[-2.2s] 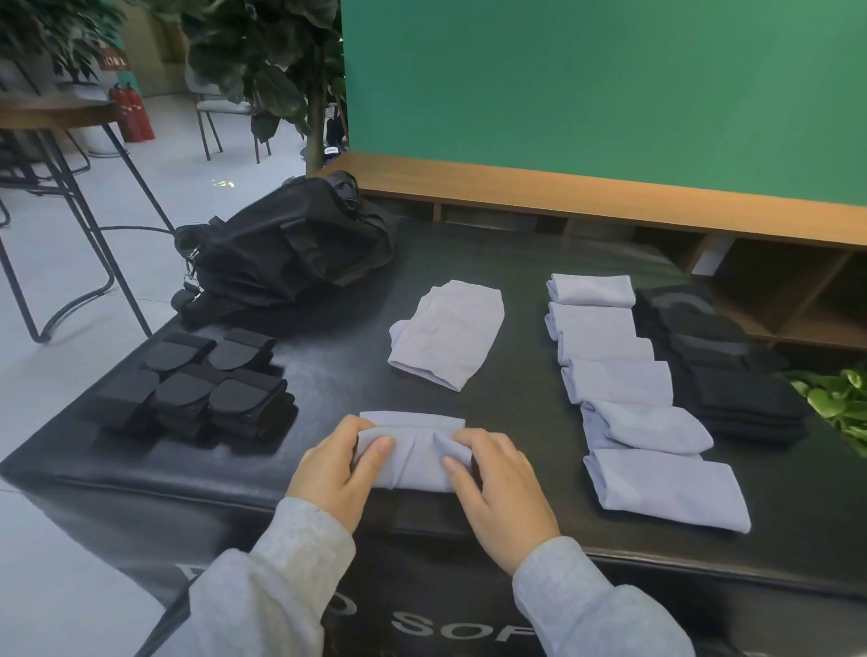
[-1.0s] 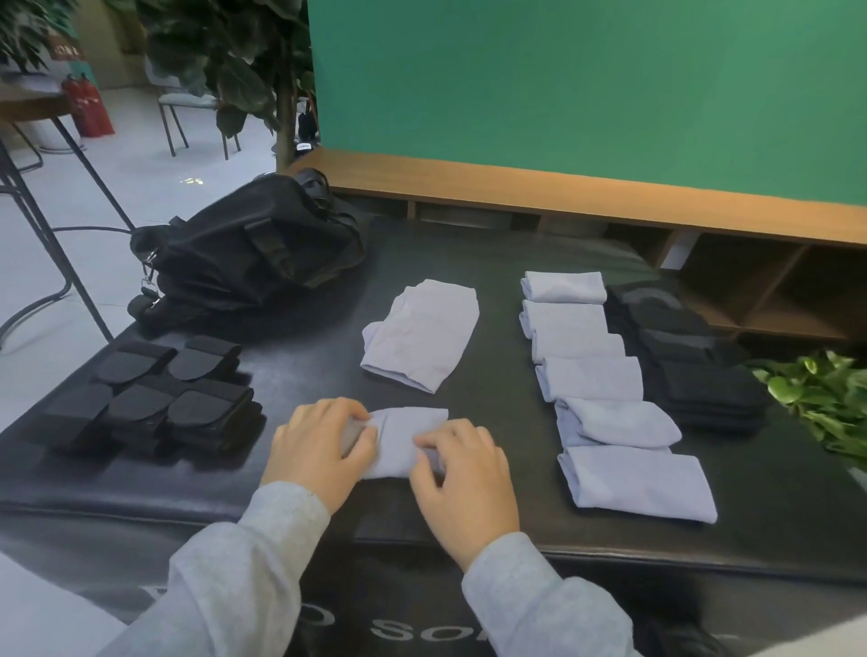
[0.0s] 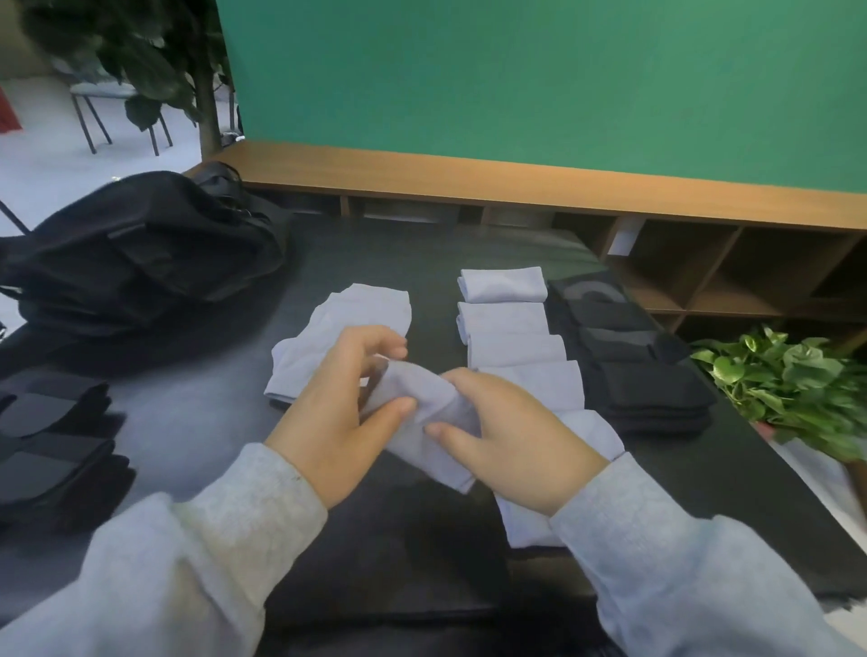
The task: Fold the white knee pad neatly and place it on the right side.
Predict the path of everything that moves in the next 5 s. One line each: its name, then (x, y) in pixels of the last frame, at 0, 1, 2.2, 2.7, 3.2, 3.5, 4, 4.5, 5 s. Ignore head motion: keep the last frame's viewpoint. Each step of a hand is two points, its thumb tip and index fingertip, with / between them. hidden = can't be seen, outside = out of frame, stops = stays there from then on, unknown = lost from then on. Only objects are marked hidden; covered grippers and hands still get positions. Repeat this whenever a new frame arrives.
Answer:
white knee pad: (423, 417) (495, 309) (503, 305) stops
white knee pad: (355, 314) (355, 314) (355, 314) (362, 349) (357, 362) (368, 366) (363, 332) (358, 307) (363, 323)
white knee pad: (283, 352) hidden hidden (310, 341) (300, 339) (306, 354) (304, 313) (323, 293) (323, 293)
left hand: (419, 397)/(410, 349) (469, 302)/(452, 300) (397, 363)/(373, 310) (314, 412)/(325, 401) (315, 410)/(325, 400) (323, 434)/(348, 408) (365, 386)/(333, 328) (351, 354)/(327, 300) (354, 367)/(336, 302)
right hand: (425, 416)/(418, 391) (521, 301)/(537, 272) (491, 314)/(511, 284) (383, 420)/(396, 387) (372, 442)/(382, 392) (384, 436)/(380, 393) (395, 372)/(381, 360) (395, 340)/(384, 325) (391, 370)/(388, 359)

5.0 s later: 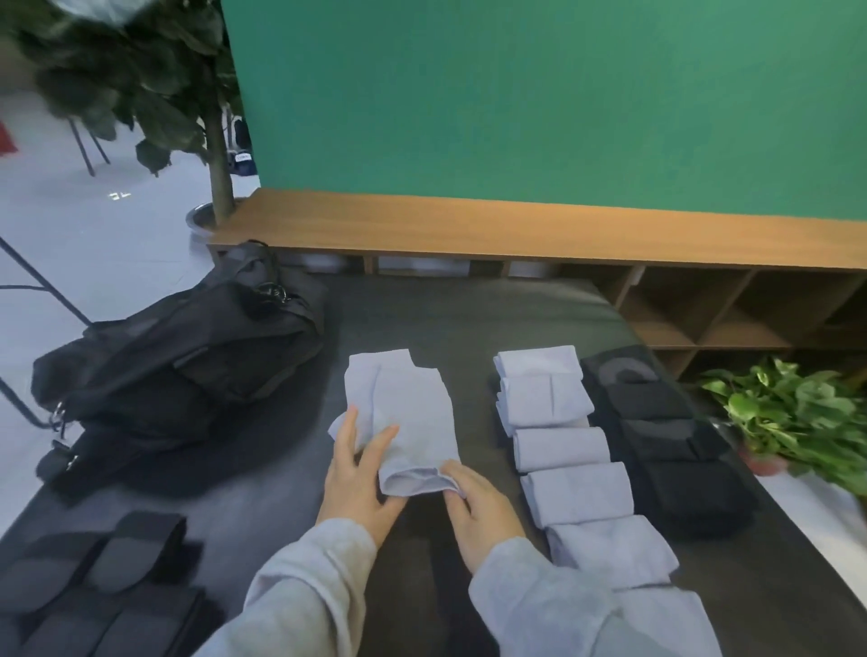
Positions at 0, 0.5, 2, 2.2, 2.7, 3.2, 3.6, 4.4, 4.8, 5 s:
white knee pad: (415, 427) (423, 543) (430, 551) (439, 575) (426, 603) (415, 638) (421, 612) (415, 586) stops
left hand: (415, 484)/(398, 425) (398, 589)/(398, 577) (381, 582)/(375, 568) (380, 586)/(371, 565) (372, 591)/(387, 571) (421, 645)/(412, 581) outside/(406, 620) (375, 584)/(370, 576) (390, 625)/(390, 592) (395, 633)/(387, 586)
right hand: (450, 486)/(443, 466) (450, 581)/(442, 551) (412, 614)/(405, 613) (403, 592)/(385, 581) (448, 571)/(447, 561) outside/(403, 629) outside/(427, 625) (451, 583)/(457, 571) (452, 624)/(439, 582) (442, 627)/(435, 590)

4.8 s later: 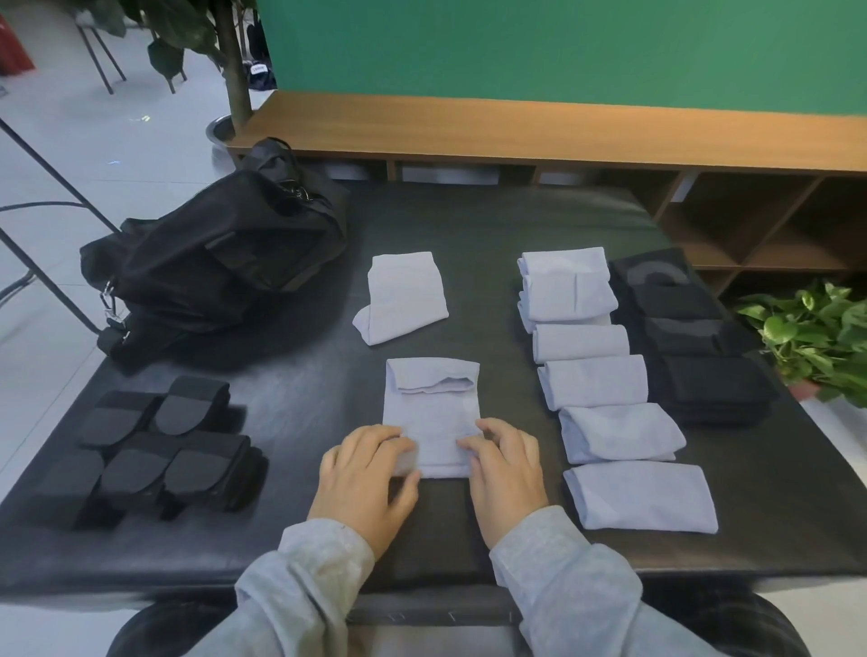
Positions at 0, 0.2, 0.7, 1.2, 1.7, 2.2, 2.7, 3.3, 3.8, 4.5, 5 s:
white knee pad: (432, 419) (432, 417) (435, 426) (432, 421) (425, 420) (428, 419) (432, 440) (424, 434) (431, 474) (516, 390) (589, 331)
left hand: (411, 474)/(411, 452) (415, 482)/(409, 447) (405, 463)/(406, 440) (397, 440)/(394, 425) (419, 457)/(409, 445) (397, 474)/(406, 440) (415, 463)/(410, 456) (388, 435)/(375, 403) (392, 451)/(404, 409) (496, 411)/(473, 364) (554, 345)/(566, 333)
right hand: (466, 483)/(456, 449) (457, 479)/(452, 454) (458, 452)/(476, 418) (464, 431)/(461, 419) (463, 395)/(443, 368) (435, 424)/(440, 392) (452, 457)/(449, 447) (449, 411)/(463, 402) (448, 472)/(451, 428) (533, 374)/(552, 361) (612, 351)/(599, 327)

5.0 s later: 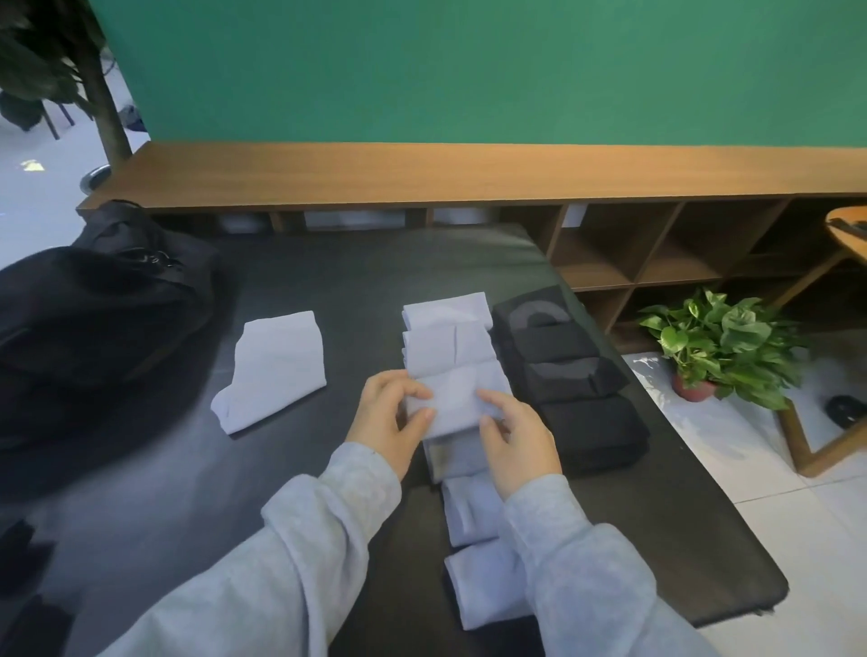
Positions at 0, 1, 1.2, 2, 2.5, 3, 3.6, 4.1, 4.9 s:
white knee pad: (275, 368) (275, 368) (277, 362) (296, 445) (309, 448) (287, 449) (258, 490) (279, 492) (278, 529)
left hand: (425, 413)/(431, 403) (339, 402)/(345, 375) (284, 431)/(277, 398) (263, 565)/(284, 534) (276, 545)/(259, 513) (243, 508)/(240, 518) (195, 510)/(185, 514) (215, 529)/(236, 519) (244, 635)/(258, 598)
right hand: (484, 413)/(470, 388) (483, 410)/(477, 375) (458, 418)/(449, 385) (314, 597)/(334, 522) (342, 522)/(357, 474) (307, 486)/(340, 436) (291, 509)/(299, 470) (307, 503)/(297, 497) (330, 574)/(292, 570)

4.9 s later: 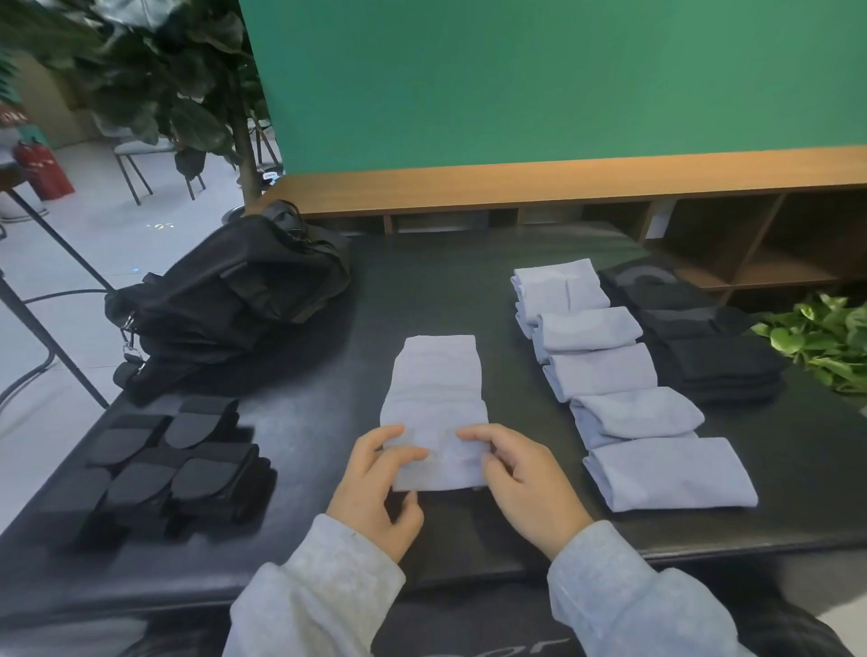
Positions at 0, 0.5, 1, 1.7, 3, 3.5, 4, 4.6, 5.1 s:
white knee pad: (436, 412) (435, 413) (437, 411) (435, 416) (437, 419) (436, 422) (449, 427) (459, 432) (455, 432)
left hand: (413, 494)/(429, 454) (412, 486)/(429, 459) (422, 478)/(427, 464) (416, 467)/(417, 460) (407, 467)/(389, 440) (387, 479)/(407, 460) (426, 476)/(408, 451) (372, 502)/(401, 463) (419, 479)/(415, 461)
right hand: (482, 452)/(455, 435) (472, 475)/(460, 437) (453, 487)/(440, 476) (466, 459)/(463, 461) (466, 455)/(483, 476) (466, 473)/(465, 435) (469, 481)/(453, 473) (461, 492)/(455, 496) (474, 478)/(474, 483)

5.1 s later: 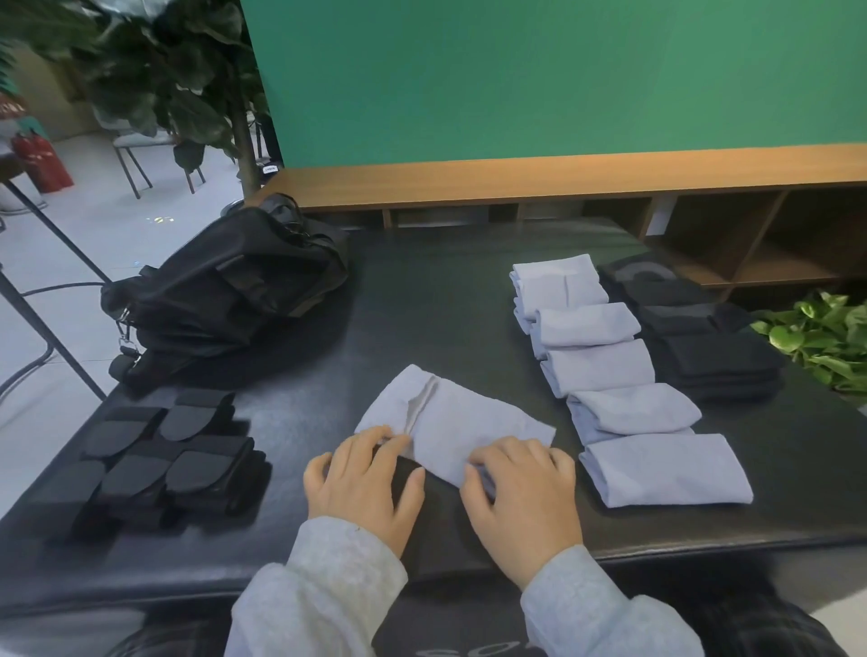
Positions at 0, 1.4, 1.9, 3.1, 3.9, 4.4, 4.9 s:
white knee pad: (451, 427) (428, 425) (430, 439) (435, 428) (444, 451) (439, 442) (437, 444)
left hand: (415, 473)/(411, 456) (413, 478)/(423, 473) (391, 453)/(391, 464) (398, 493)/(407, 456) (405, 477)/(413, 475) (404, 438)/(381, 431) (400, 429)/(376, 411)
right hand: (469, 473)/(470, 478) (465, 479)/(456, 443) (464, 450)/(479, 458) (463, 488)/(461, 461) (480, 466)/(481, 460) (480, 430)/(489, 451) (489, 441)/(477, 388)

